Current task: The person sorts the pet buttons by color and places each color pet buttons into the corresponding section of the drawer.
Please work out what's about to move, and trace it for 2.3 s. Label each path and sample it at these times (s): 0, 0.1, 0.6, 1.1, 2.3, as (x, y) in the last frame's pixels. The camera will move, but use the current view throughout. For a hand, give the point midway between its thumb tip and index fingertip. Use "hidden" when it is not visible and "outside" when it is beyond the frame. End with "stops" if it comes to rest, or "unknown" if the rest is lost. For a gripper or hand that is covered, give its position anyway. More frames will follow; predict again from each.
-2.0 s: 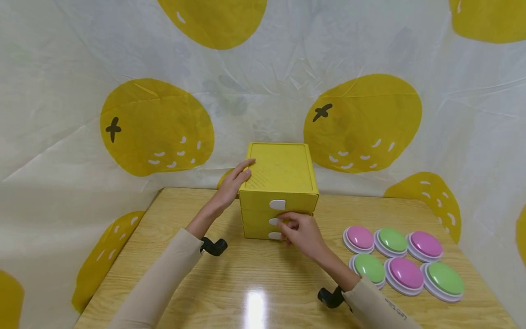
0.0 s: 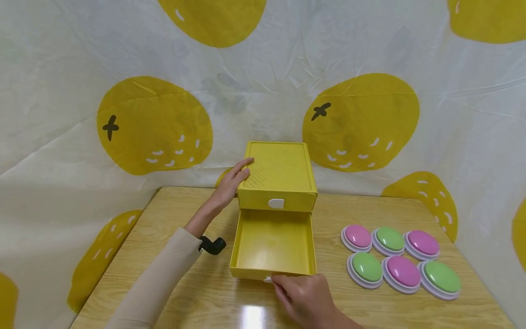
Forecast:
right hand: (278, 284) (278, 285) (289, 279) (346, 213) (388, 242)

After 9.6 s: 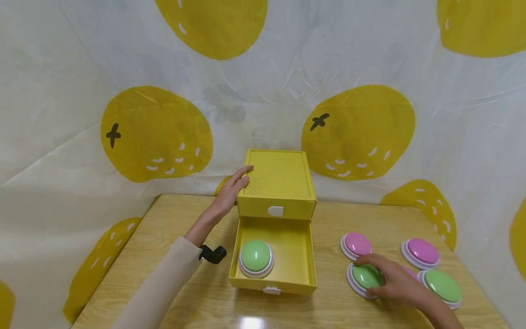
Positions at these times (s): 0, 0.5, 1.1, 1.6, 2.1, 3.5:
green pet button: (366, 278) (366, 280) (361, 264) (338, 241) (310, 240) (288, 243)
right hand: (365, 282) (365, 285) (360, 266) (339, 244) (310, 243) (289, 247)

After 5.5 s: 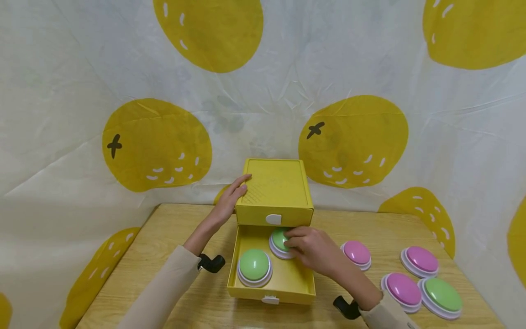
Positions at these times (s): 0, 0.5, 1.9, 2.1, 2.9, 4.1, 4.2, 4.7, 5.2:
green pet button: (441, 296) (441, 296) (441, 296) (440, 296) (447, 291) (361, 243) (354, 241) (325, 241) (297, 255)
right hand: (292, 250) (306, 248) (447, 299) (445, 301) (449, 294) (364, 247) (358, 245) (331, 244) (301, 258)

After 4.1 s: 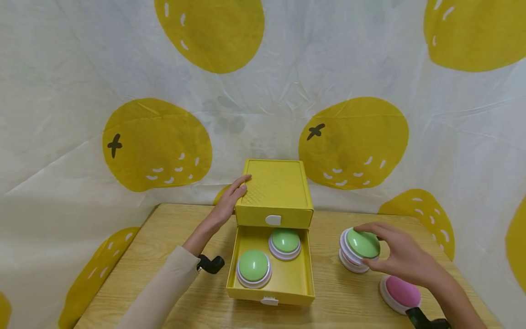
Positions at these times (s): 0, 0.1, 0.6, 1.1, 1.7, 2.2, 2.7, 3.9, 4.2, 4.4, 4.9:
green pet button: (361, 245) (354, 243) (324, 242) (297, 256) (289, 270) (288, 270) (286, 270) (287, 273) (286, 263) stops
right hand: (364, 249) (358, 247) (330, 246) (300, 259) (289, 275) (289, 278) (292, 276) (290, 274) (284, 287) (279, 304) (275, 312)

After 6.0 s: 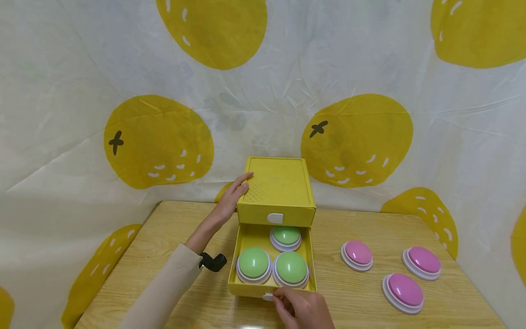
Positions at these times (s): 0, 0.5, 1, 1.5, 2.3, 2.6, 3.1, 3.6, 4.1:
yellow drawer with white tab: (271, 290) (271, 285) (270, 277) (270, 270) (271, 257) (272, 252) (271, 246) (271, 241) (272, 237)
right hand: (278, 302) (279, 297) (279, 289) (280, 279) (281, 263) (281, 259) (281, 253) (281, 245) (281, 241)

